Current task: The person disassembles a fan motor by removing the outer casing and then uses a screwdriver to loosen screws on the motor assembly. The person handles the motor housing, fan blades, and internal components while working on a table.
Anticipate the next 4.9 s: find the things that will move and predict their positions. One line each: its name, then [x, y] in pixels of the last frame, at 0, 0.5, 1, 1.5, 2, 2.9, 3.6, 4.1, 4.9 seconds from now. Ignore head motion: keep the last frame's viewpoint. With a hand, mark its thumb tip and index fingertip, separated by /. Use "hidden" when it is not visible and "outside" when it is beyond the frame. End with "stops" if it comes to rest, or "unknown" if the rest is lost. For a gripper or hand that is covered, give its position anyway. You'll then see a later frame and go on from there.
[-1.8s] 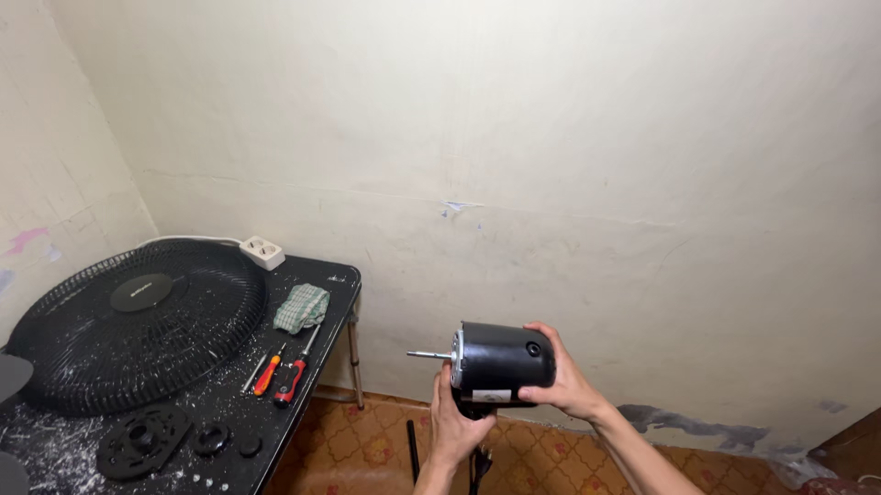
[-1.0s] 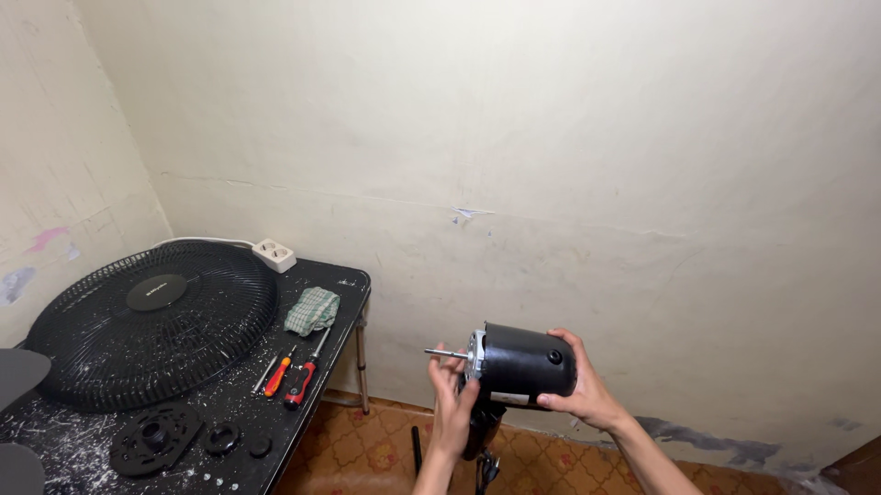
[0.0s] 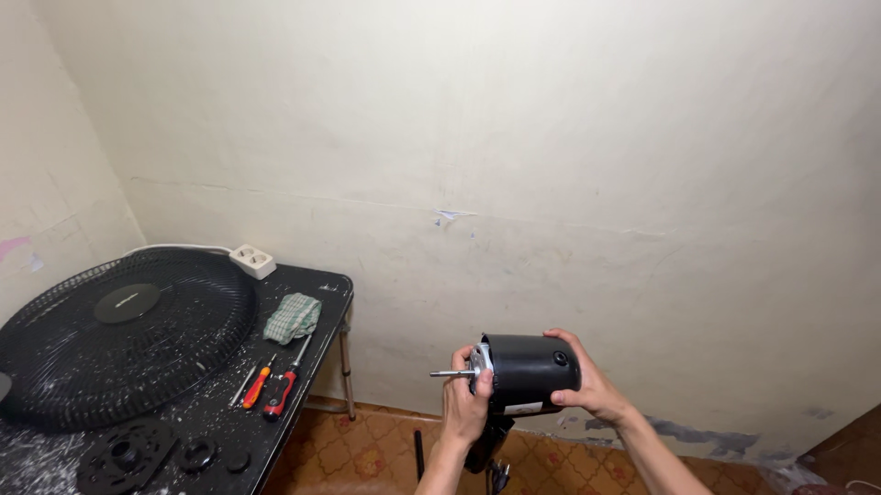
black motor casing: [533, 371] [524, 378] [532, 375] [532, 373] [527, 373] [519, 380] [511, 379] [521, 374] [540, 376]
fan motor on black stand: [483, 367] [472, 376] [480, 381] [481, 374] [483, 369] [467, 377] [462, 381] [476, 376] [491, 381]
left hand: [489, 371]/[476, 350] [466, 377]/[469, 359] [452, 370]/[450, 356] [463, 350]/[473, 374] [488, 362]/[467, 336] [448, 361]/[463, 362] [448, 367]/[462, 360] [460, 363]/[470, 354] [469, 369]/[478, 359]
right hand: [551, 398]/[547, 331] [543, 411]/[542, 341] [553, 408]/[545, 335] [547, 409]/[551, 336] [546, 397]/[551, 338] [534, 401]/[541, 338] [522, 365]/[531, 340] [526, 389]/[551, 335] [567, 387]/[584, 346]

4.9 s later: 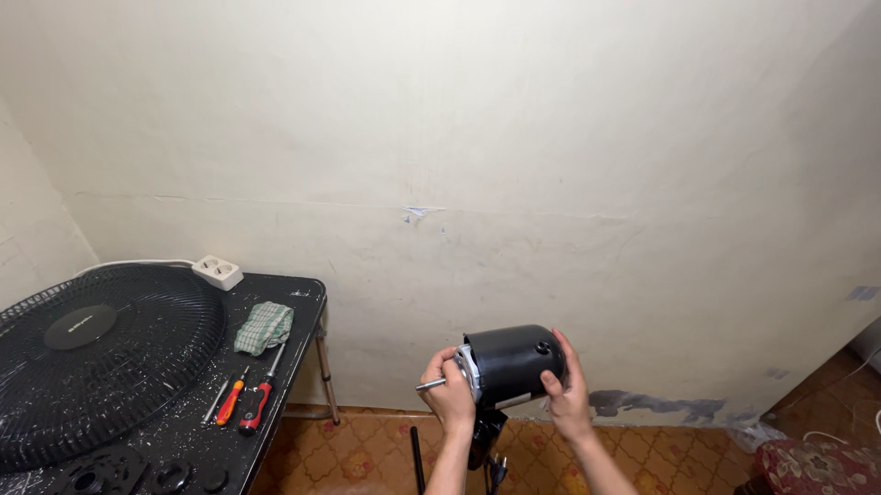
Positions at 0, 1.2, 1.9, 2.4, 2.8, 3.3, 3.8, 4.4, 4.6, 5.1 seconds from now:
black motor casing: [516, 362] [464, 321] [487, 304] [504, 304] [480, 306] [460, 316] [469, 321] [469, 320] [469, 322] [473, 327]
fan motor on black stand: [468, 371] [462, 360] [486, 337] [507, 340] [491, 340] [473, 350] [486, 359] [483, 358] [480, 359] [484, 366]
left hand: [446, 361]/[454, 350] [461, 363]/[436, 344] [453, 305]/[457, 292] [475, 339]/[464, 316] [471, 373]/[474, 357] [484, 375]/[487, 380] [478, 395]/[478, 364] [439, 359]/[449, 343] [434, 359]/[443, 343] [438, 359]/[454, 346]
right hand: [542, 371]/[556, 329] [486, 353]/[475, 291] [514, 329]/[502, 271] [534, 325]/[513, 275] [514, 316]/[508, 282] [482, 312]/[481, 301] [483, 317]/[474, 290] [486, 317]/[479, 289] [497, 304]/[477, 292] [498, 294]/[469, 305]

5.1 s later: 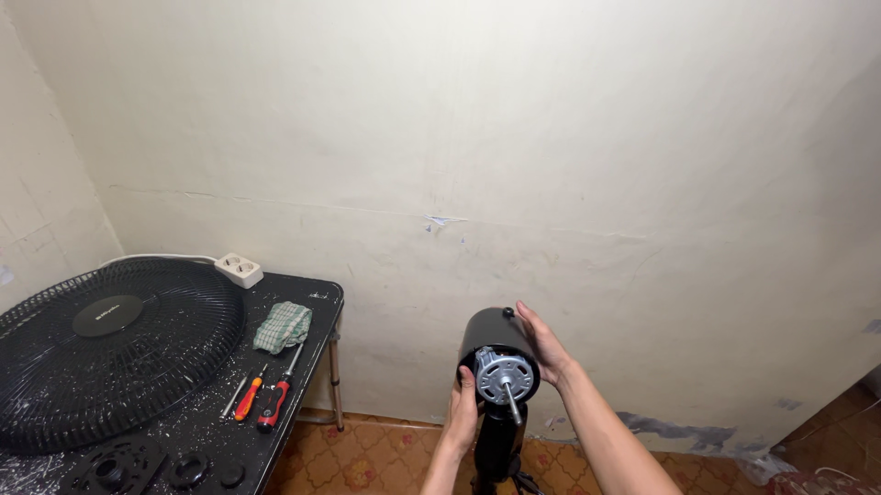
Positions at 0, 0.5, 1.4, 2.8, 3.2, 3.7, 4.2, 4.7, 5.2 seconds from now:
black motor casing: [496, 337] [500, 342] [513, 353] [633, 325] [655, 320] [599, 352] [580, 381] [597, 417] [574, 411]
fan motor on black stand: [504, 377] [492, 386] [481, 366] [493, 360] [461, 343] [462, 348] [490, 356] [508, 357] [497, 360]
left hand: [461, 367]/[474, 356] [457, 359]/[485, 361] [485, 395]/[459, 329] [492, 397]/[454, 341] [458, 369]/[421, 316] [453, 405]/[422, 398] [493, 394]/[471, 348] [507, 393]/[476, 333] [477, 384]/[459, 335]
right hand: [522, 305]/[492, 315] [542, 320]/[500, 323] [564, 348]/[527, 334] [699, 345]/[660, 304] [723, 317]/[686, 289] [636, 357]/[618, 329] [619, 391]/[588, 366] [613, 400]/[586, 382] [622, 414]/[575, 393]

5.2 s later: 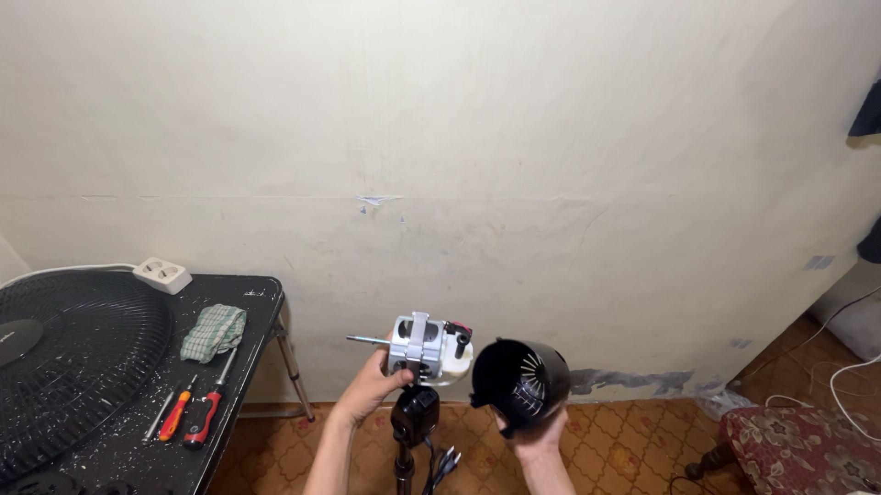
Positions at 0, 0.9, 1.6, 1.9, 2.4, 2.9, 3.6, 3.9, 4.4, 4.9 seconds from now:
black motor casing: [522, 384] [537, 397] [458, 429] [459, 427] [452, 442] [452, 427] [480, 448] [455, 467] [363, 493] outside
fan motor on black stand: [427, 348] [429, 379] stops
left hand: [412, 373]/[398, 322] [505, 458]/[486, 421] outside/[411, 394] outside/[379, 415] outside/[379, 427] [380, 465]/[379, 403] [398, 488]/[430, 422] outside/[413, 459] outside outside/[174, 487]
right hand: [567, 382]/[522, 366] [552, 377]/[520, 367] [521, 427]/[478, 409] [503, 437]/[456, 424] [523, 400]/[473, 391] [522, 432]/[504, 390] [533, 438]/[493, 415] [506, 427]/[462, 402] [390, 457]/[357, 397] [227, 448]/[211, 420]

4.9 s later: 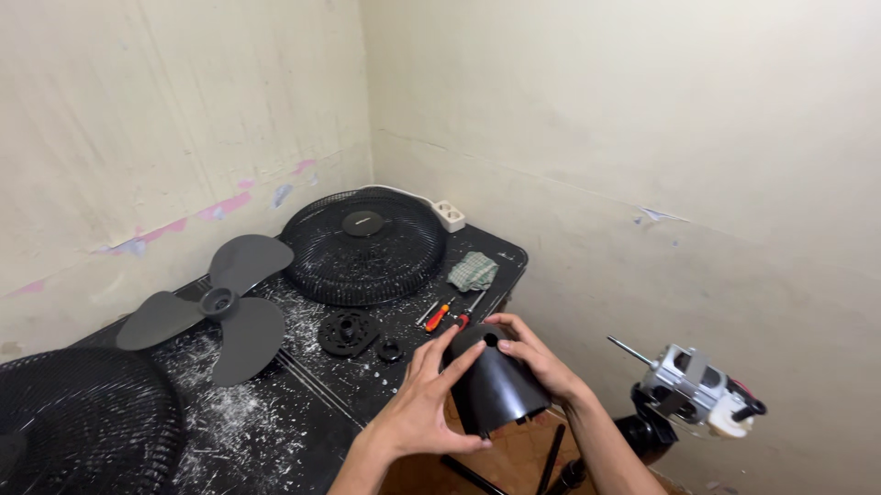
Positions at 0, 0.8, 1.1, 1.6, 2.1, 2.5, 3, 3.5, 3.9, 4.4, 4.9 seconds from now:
black motor casing: [494, 380] [303, 367] [301, 382] [308, 377] [298, 370] [287, 374] [244, 391] [240, 391] [233, 390] [215, 381] [215, 381]
left hand: [484, 446]/[481, 343] [301, 403]/[277, 342] [308, 416]/[274, 358] [307, 387]/[271, 360] [303, 394]/[264, 343] [284, 416]/[243, 354] [203, 431]/[210, 362] [233, 392]/[235, 373] [227, 383]/[230, 366] [292, 346]/[295, 332] [581, 383]/[572, 350]
right hand: [502, 342]/[487, 320] [507, 352]/[496, 337] [513, 376]/[502, 359] [524, 391]/[513, 375] [549, 402]/[536, 387] [557, 406]/[545, 391] [574, 415]/[559, 396] [637, 438]/[621, 413] [662, 434]/[647, 412] [682, 436]/[669, 422] [727, 436]/[760, 407]

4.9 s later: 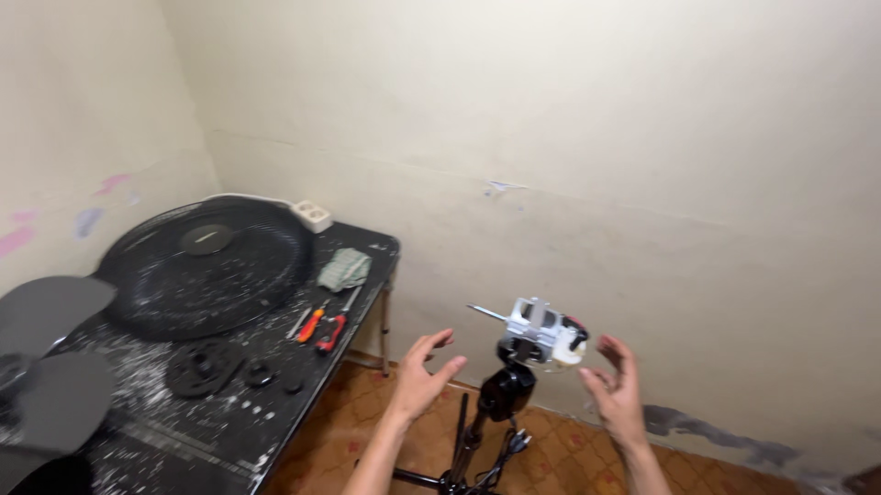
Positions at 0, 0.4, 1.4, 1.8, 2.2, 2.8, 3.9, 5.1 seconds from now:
fan motor on black stand: [544, 333] [535, 325] [524, 324] [513, 319] [527, 307] [514, 315] [504, 326] [499, 324]
orange-handled screwdriver: [311, 323] [311, 323] [311, 323] [311, 323] [311, 323] [311, 323] [303, 315] [521, 412]
left hand: [461, 361]/[449, 332] [529, 350]/[504, 304] [508, 365]/[482, 320] [501, 369]/[484, 335] [506, 353]/[507, 324] [444, 361]/[434, 335] [304, 330]/[294, 327] [476, 370]/[480, 364]
right hand: [585, 371]/[605, 339] [550, 363]/[563, 336] [512, 352]/[553, 324] [529, 370]/[550, 316] [545, 376]/[554, 319] [526, 373]/[545, 325] [516, 377]/[544, 342] [518, 419]/[515, 409]

